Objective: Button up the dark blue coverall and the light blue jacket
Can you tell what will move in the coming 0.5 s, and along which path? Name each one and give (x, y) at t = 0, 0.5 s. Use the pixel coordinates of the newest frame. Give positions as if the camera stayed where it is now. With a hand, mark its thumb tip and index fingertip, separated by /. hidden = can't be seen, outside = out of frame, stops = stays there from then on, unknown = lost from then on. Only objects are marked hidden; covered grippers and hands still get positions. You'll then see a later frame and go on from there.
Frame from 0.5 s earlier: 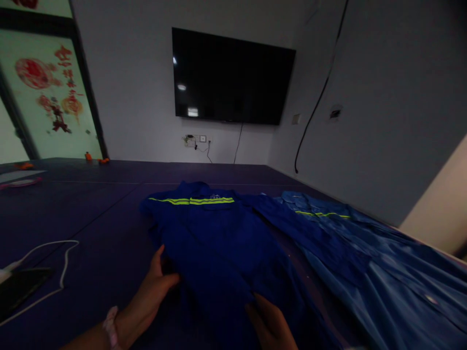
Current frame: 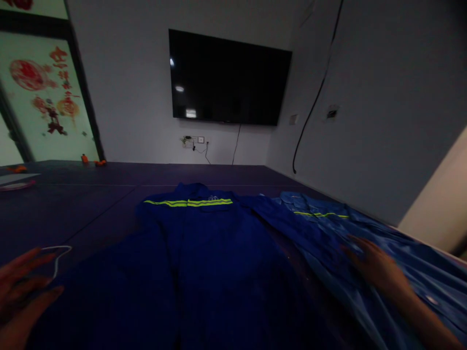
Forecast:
right hand: (339, 245)/(337, 238) (319, 235)/(315, 227)

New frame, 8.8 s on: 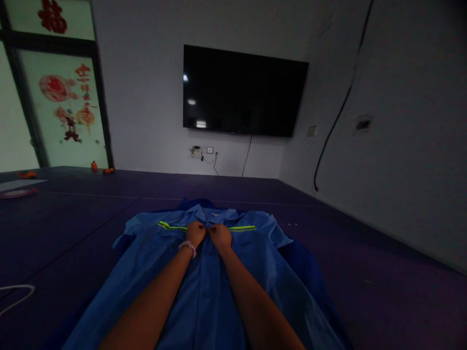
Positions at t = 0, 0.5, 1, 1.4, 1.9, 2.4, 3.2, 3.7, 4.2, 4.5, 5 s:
light blue jacket: (209, 280) (207, 281) (209, 286) stops

